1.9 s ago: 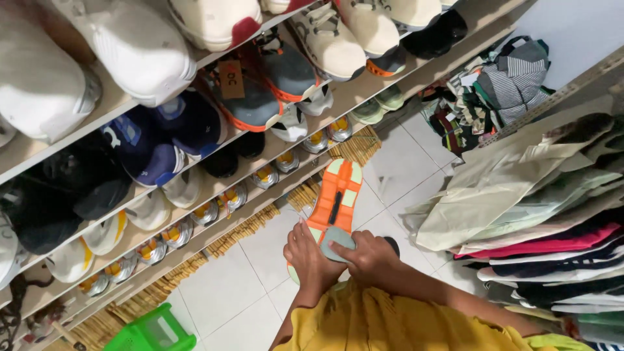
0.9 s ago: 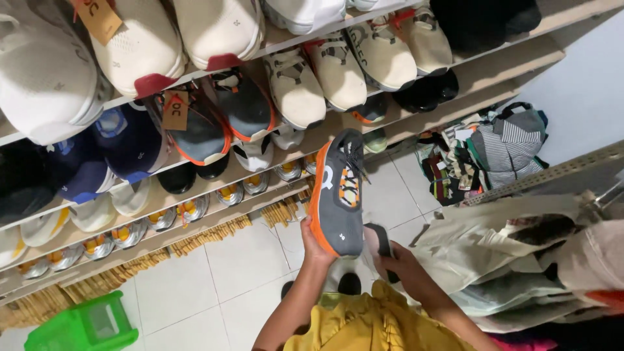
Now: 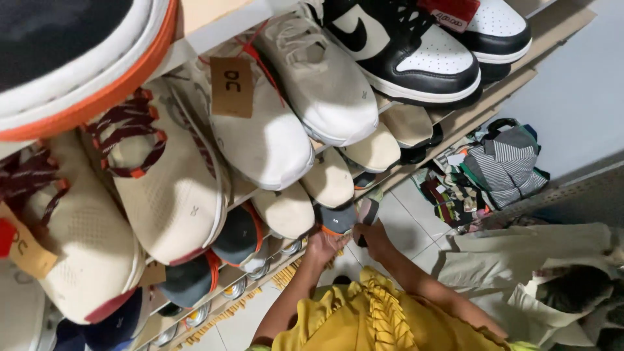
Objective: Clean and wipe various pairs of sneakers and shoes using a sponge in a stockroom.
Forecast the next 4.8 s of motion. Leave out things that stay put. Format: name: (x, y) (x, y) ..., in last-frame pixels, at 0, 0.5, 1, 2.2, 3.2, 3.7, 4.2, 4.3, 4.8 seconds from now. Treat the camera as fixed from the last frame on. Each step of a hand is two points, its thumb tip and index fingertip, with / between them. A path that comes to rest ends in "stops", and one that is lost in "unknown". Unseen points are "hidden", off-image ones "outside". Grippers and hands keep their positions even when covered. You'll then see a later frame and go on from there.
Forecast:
gray and orange sneaker: (336, 218) hidden hidden (344, 189) stops
gray and orange sneaker: (366, 179) (366, 179) (363, 174) (377, 303) outside outside outside outside outside
gray-green sponge: (366, 216) (378, 182) hidden outside (319, 286) outside (321, 347) (337, 318) outside
left hand: (315, 216)/(335, 211) (323, 200)/(329, 199) (312, 188)/(320, 186) (349, 298)/(372, 291) outside outside/(279, 342) outside/(290, 332) outside/(294, 334) outside/(293, 323)
right hand: (355, 225)/(358, 219) (363, 178)/(369, 177) (372, 168)/(372, 171) outside/(426, 314) (324, 301)/(326, 269) outside outside/(317, 336) (332, 347)/(332, 312) outside

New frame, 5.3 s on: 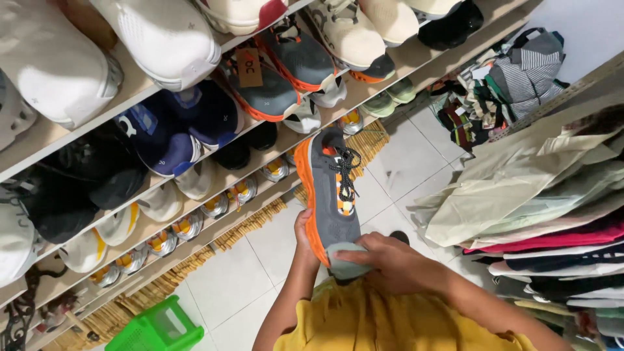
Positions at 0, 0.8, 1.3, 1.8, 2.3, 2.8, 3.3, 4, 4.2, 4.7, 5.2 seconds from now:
gray and orange sneaker: (330, 198) (337, 220) (348, 220) (351, 223) (354, 221) (342, 200) (343, 209) (349, 199) (345, 204) (352, 190) (344, 176)
gray-green sponge: (348, 260) (367, 177) (374, 160) (417, 141) (358, 192) (359, 185) (364, 176) (351, 217) (362, 217) (349, 221) (413, 219)
left hand: (310, 209)/(322, 194) (311, 224)/(352, 212) (321, 230)/(348, 216) (322, 235)/(347, 207) (340, 233)/(342, 204) (353, 233)/(311, 194) (348, 236)/(318, 196) (350, 232)/(323, 195) (350, 227)/(316, 195) (348, 206)/(310, 186) (319, 185)/(335, 179)
right hand: (373, 273)/(335, 256) (366, 198)/(372, 173) (384, 180)/(373, 150) (415, 163)/(424, 130) (371, 212)/(352, 187) (368, 206)/(354, 182) (370, 195)/(359, 172) (357, 237)/(350, 212) (372, 233)/(359, 206) (362, 243)/(344, 213) (407, 243)/(413, 210)

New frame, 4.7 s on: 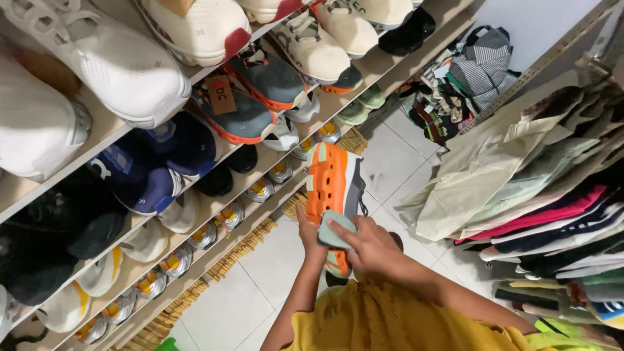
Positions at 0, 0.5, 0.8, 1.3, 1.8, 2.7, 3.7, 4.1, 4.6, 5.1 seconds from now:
gray and orange sneaker: (334, 200) (325, 187) (362, 155) (383, 70) (380, 48) hidden hidden (379, 34) stops
gray-green sponge: (336, 230) (398, 218) (395, 176) (421, 120) (399, 62) (422, 38) (465, 114) (428, 188) (379, 187) (407, 137)
black lace-up sneaker: (400, 39) (400, 39) (400, 39) (400, 39) hidden hidden (414, 84) (387, 137) (370, 156) (379, 165)
left hand: (334, 215)/(295, 202) (304, 199)/(318, 191) (341, 176)/(361, 170) (366, 113)/(369, 101) (355, 106)/(359, 104) (345, 120)/(345, 117) (365, 142)/(366, 140) (362, 133)/(382, 135) (358, 167)/(363, 164) (372, 174)/(370, 165)
right hand: (352, 250)/(330, 223) (396, 242)/(397, 209) (388, 180)/(380, 165) (410, 132)/(410, 135) (393, 81)/(394, 75) (406, 43)/(414, 42) (441, 126)/(438, 125) (413, 200)/(409, 198) (388, 193)/(372, 166) (411, 147)/(394, 122)

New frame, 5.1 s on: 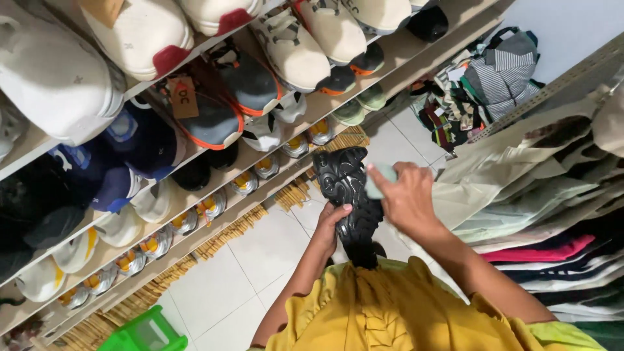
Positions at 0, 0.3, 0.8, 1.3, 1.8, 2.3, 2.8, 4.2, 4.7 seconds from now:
gray-green sponge: (381, 179) (391, 150) (353, 129) (383, 198) (354, 231) (361, 178) (278, 64) (279, 79) (279, 79)
black lace-up sneaker: (351, 203) (357, 205) (353, 216) (337, 223) (323, 215) (303, 231) (304, 210) (271, 201) (269, 212)
left hand: (347, 206)/(349, 194) (349, 215)/(352, 198) (330, 227)/(352, 198) (316, 234)/(332, 204) (296, 221)/(312, 202) (280, 227)/(303, 211) (283, 210)/(302, 194) (259, 202)/(280, 193) (260, 212)/(274, 205)
right hand: (385, 189)/(370, 162) (395, 163)/(384, 132) (361, 144)/(342, 120) (384, 201)/(371, 189) (374, 245)/(353, 221) (369, 186)/(361, 172) (280, 89)/(294, 61) (298, 180)/(295, 161) (287, 188)/(284, 179)

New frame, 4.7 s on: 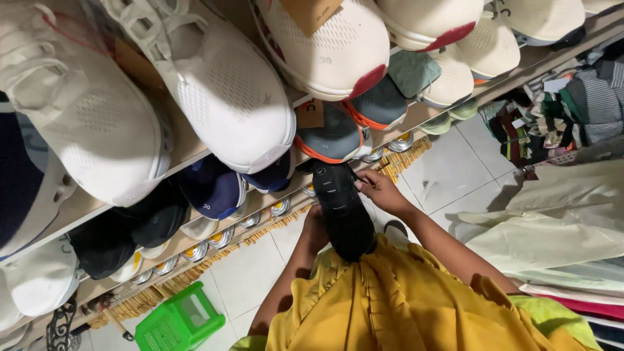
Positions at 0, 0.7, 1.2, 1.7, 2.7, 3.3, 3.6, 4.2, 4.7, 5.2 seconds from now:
black lace-up sneaker: (343, 211) (353, 217) (345, 216) (339, 217) (342, 217) (345, 226) stops
left hand: (322, 204)/(338, 199) (360, 194)/(350, 164) (341, 192)/(339, 182) (334, 198)/(314, 161) (336, 188)/(340, 181) (348, 189)/(357, 176) (344, 182)/(349, 183) (334, 190)/(341, 192) (344, 170)/(342, 173) (328, 167)/(329, 169)
right hand: (358, 184)/(354, 174) (378, 180)/(371, 184) (383, 197)/(376, 188) (344, 169)/(343, 163) (381, 171)/(377, 175) (383, 168)/(375, 169) (384, 167)/(380, 169) (381, 163)/(380, 166) (346, 186)/(353, 177) (353, 194)/(358, 191)

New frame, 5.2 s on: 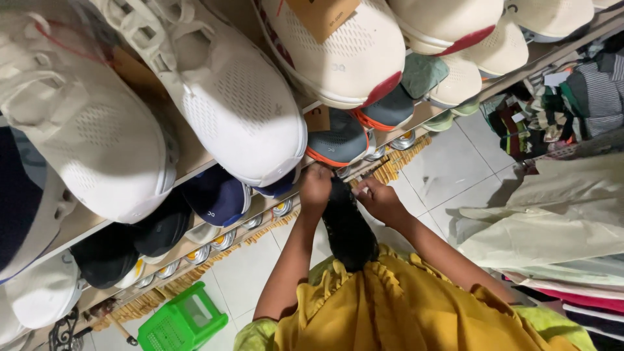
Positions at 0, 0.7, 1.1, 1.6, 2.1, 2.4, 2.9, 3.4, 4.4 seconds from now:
black lace-up sneaker: (348, 223) (354, 213) (346, 209) (345, 208) (342, 206) (344, 204) (339, 205) (344, 218) (344, 213)
left hand: (329, 167)/(330, 169) (288, 190)/(287, 189) (283, 189)/(282, 189) (292, 189)/(300, 188) (298, 195)/(295, 198) (274, 200)/(274, 200) (302, 204)/(306, 211) (346, 196)/(353, 175) (327, 178)/(330, 175)
right hand: (355, 194)/(360, 191) (367, 186)/(360, 187) (359, 177)/(352, 179) (361, 176)/(362, 180) (382, 167)/(381, 166) (394, 156)/(395, 154) (375, 177)/(365, 173) (351, 207)/(343, 199) (368, 213)/(358, 214)

